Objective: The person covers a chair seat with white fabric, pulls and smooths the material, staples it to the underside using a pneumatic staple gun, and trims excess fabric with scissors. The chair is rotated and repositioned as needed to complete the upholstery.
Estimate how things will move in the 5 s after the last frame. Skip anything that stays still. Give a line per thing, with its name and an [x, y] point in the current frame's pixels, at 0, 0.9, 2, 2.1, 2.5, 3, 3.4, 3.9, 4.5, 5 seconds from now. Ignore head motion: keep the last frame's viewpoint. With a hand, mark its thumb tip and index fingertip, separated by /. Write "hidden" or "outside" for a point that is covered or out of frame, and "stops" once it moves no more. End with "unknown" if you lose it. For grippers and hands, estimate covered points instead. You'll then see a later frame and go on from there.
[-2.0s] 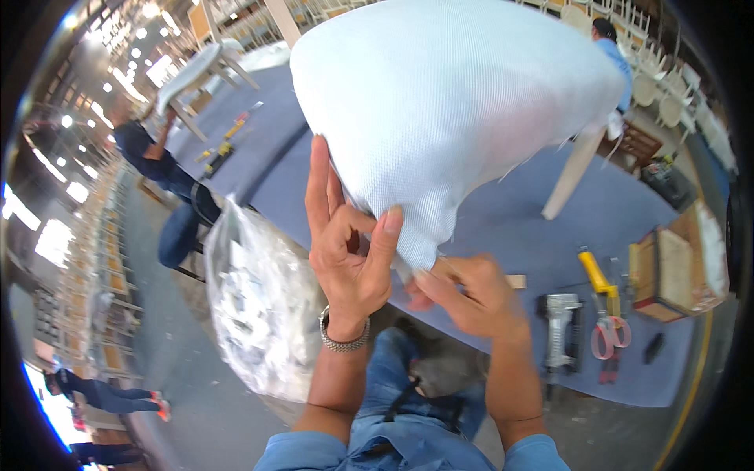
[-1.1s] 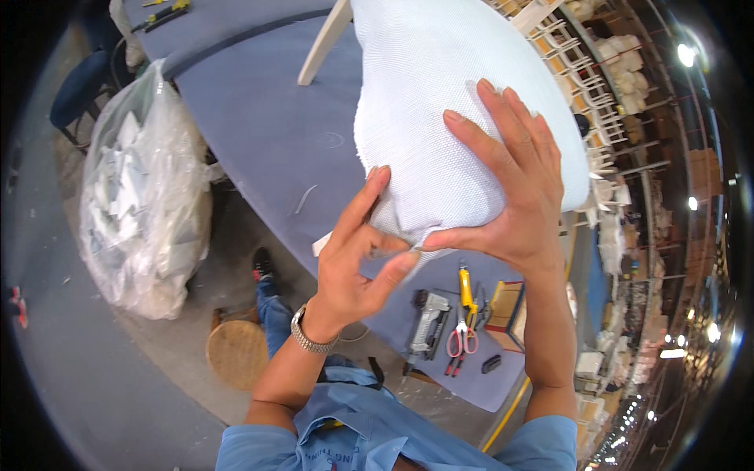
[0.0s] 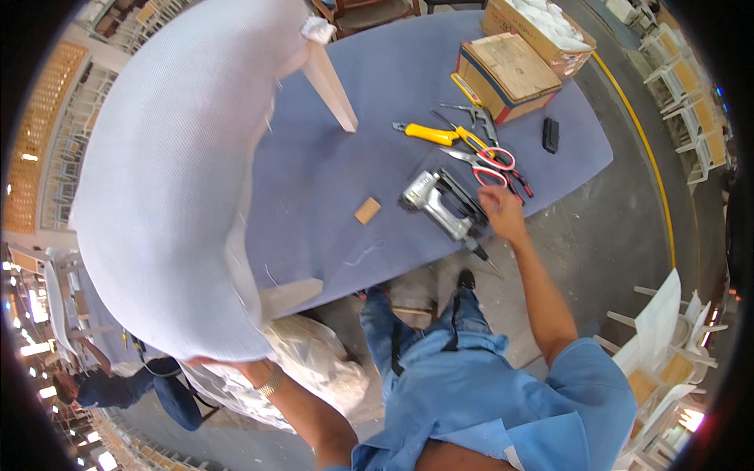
wooden chair with white fabric seat: [171, 188] [173, 228] [159, 236] [159, 239] [160, 247] [155, 253] [151, 274] [158, 261] [163, 263] [160, 251]
yellow-handled screwdriver: [471, 140] [468, 224] [288, 366] [289, 372] [288, 357] [273, 373] [260, 368] [266, 365] [266, 351] [261, 361]
left hand: [181, 363]/[178, 321] [184, 341]/[164, 292] [182, 317]/[188, 248] [185, 320]/[189, 248] [189, 326]/[192, 248] [196, 309]/[223, 248] [196, 329]/[229, 261] [191, 330]/[213, 258] [200, 343]/[197, 258] [195, 327]/[204, 253]
right hand: [483, 198]/[482, 190] [461, 232]/[458, 201] [309, 371]/[295, 357] [309, 376]/[297, 364] [308, 367]/[295, 343] [282, 378]/[281, 366] [270, 381]/[258, 357] [286, 377]/[264, 355] [281, 368]/[264, 343] [281, 375]/[260, 352]

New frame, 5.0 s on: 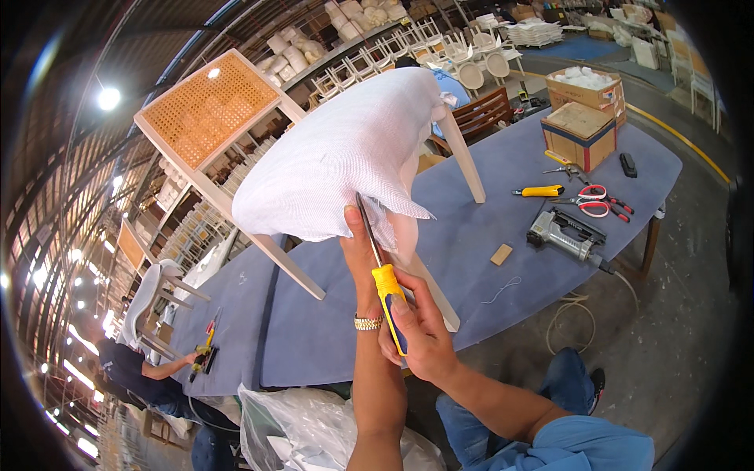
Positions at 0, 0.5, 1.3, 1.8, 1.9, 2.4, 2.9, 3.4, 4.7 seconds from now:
wooden chair with white fabric seat: [342, 153] [341, 152] [338, 153] [342, 151] [339, 151] [344, 147] [329, 158] [389, 136] [399, 122]
yellow-handled screwdriver: [384, 278] [396, 274] [396, 273] [408, 267] [406, 266] [384, 284] [543, 307] [609, 275] [576, 211]
left hand: [341, 207]/[364, 195] [347, 207]/[367, 190] [348, 207]/[375, 187] [345, 210]/[371, 193] [340, 212]/[366, 194] [336, 231]/[364, 212] [375, 219]/[384, 208] [412, 241]/[408, 233] [389, 169]/[399, 120]
right hand: [400, 303]/[386, 274] [415, 289]/[392, 278] [423, 287]/[385, 285] [425, 270]/[402, 290] [415, 271]/[402, 287] [402, 279]/[383, 311] [559, 310]/[529, 331] [617, 291]/[617, 269] [476, 197]/[441, 238]

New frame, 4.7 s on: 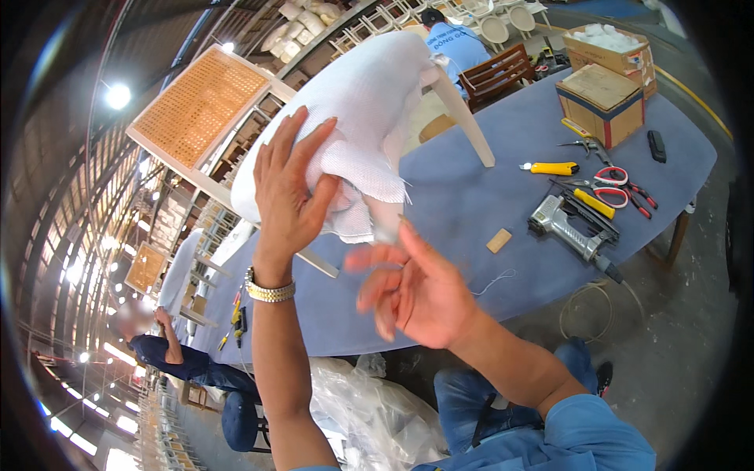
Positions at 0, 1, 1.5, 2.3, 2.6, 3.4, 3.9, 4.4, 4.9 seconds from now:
wooden chair with white fabric seat: [348, 118] [334, 126] [324, 121] [321, 128] [317, 126] [320, 124] [316, 132] [315, 139] [286, 158]
left hand: [328, 180]/[331, 126] [335, 199]/[313, 138] [328, 190]/[308, 131] [334, 178]/[294, 130] [329, 186]/[301, 138] [347, 164]/[273, 132] [345, 173]/[278, 160] [339, 192]/[256, 196] [365, 182]/[287, 197]
right hand: [411, 215]/[358, 267] [366, 202]/[377, 249] [364, 199]/[376, 242] [367, 203]/[382, 234] [368, 199]/[383, 241] [369, 218]/[375, 229] [370, 207]/[387, 230] [401, 198]/[402, 198] [347, 195]/[273, 178]

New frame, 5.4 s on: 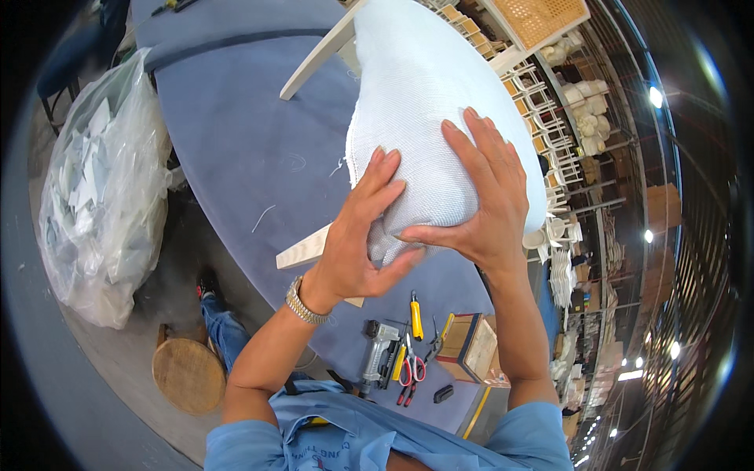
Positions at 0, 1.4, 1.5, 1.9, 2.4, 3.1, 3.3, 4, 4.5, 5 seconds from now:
wooden chair with white fabric seat: [436, 118] [433, 111] [429, 117] [426, 134] [428, 124] [438, 122] [438, 124] [441, 128] [486, 142] [472, 149]
left hand: [417, 247]/[403, 185] [399, 248]/[376, 254] [398, 252]/[376, 257] [405, 256]/[372, 251] [402, 255]/[373, 261] [390, 258]/[369, 260] [393, 259]/[371, 263] [391, 255]/[364, 263] [362, 232]/[353, 213] [363, 223]/[342, 210]
right hand: [402, 233]/[445, 130] [406, 252]/[440, 136] [404, 250]/[439, 137] [402, 247]/[441, 140] [400, 244]/[433, 140] [396, 256]/[432, 144] [401, 252]/[434, 145] [395, 240]/[438, 149] [386, 228]/[435, 140] [392, 310]/[408, 297]

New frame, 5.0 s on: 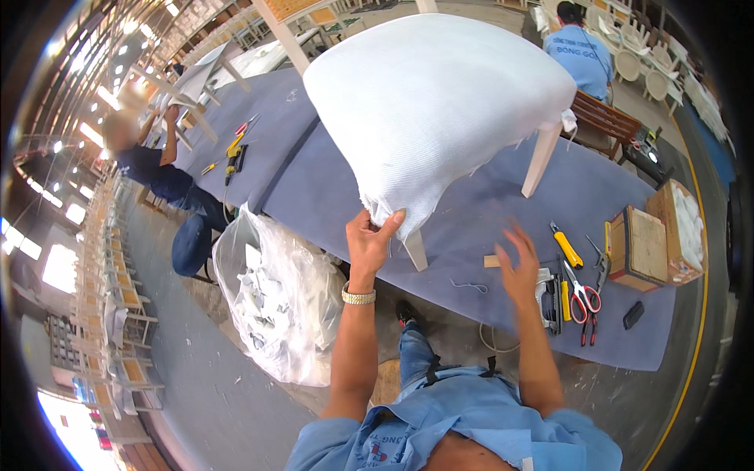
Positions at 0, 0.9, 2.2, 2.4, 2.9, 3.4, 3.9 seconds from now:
wooden chair with white fabric seat: [434, 100] [423, 106] [405, 133] [404, 138] [415, 112] [442, 109] [415, 132]
silver pneumatic staple gun: [547, 299] [478, 260] [425, 248] [423, 247] [426, 248] [500, 296] [526, 254]
left hand: [402, 213]/[393, 213] [410, 216]/[399, 206] [414, 226]/[403, 205] [399, 232]/[400, 208] [394, 219]/[399, 203] [394, 198]/[389, 193] [385, 231]/[370, 213]
right hand: [501, 256]/[509, 237] [470, 275]/[479, 230] [428, 268]/[441, 226] [424, 270]/[445, 225] [424, 261]/[433, 218] [493, 306]/[504, 272] [516, 267]/[520, 245]

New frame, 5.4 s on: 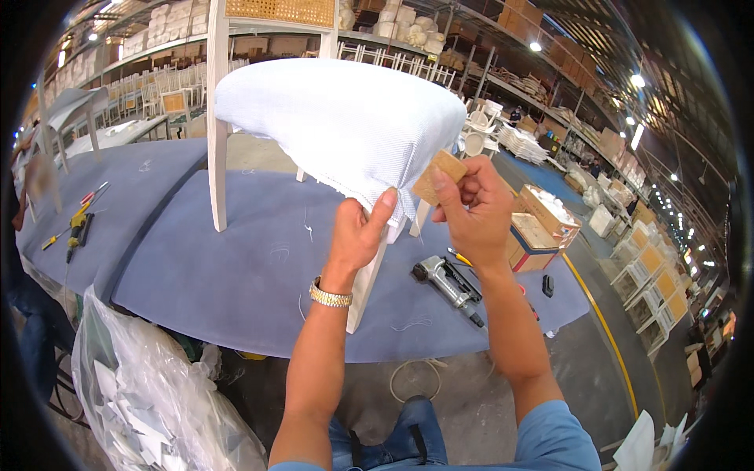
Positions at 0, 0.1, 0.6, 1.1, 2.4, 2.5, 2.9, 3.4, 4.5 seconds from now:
wooden chair with white fabric seat: [348, 124] [344, 122] [341, 120] [348, 121] [334, 112] [326, 114] [370, 144] [379, 142] [365, 138]
small tan cardboard piece: [437, 178] [428, 175] [423, 171] [441, 273] [413, 297] stops
thin dark metal rod: [467, 262] [467, 262] [467, 262] [467, 262] [467, 262] [467, 262] [450, 253] [516, 221] [457, 221]
left hand: [393, 193]/[394, 204] [394, 193]/[397, 202] [399, 198]/[397, 209] [387, 183]/[386, 212] [238, 166]/[186, 154] [233, 179]/[187, 161] [323, 179]/[246, 149] [384, 180]/[287, 148] [388, 202]/[299, 144]
right hand: [437, 175]/[446, 179] [426, 171]/[437, 177] [416, 169]/[432, 177] [445, 265]/[448, 273] [468, 297]/[467, 292] [474, 274]/[472, 271] [459, 253]/[459, 251] [509, 212]/[500, 197] [488, 209]/[484, 197]

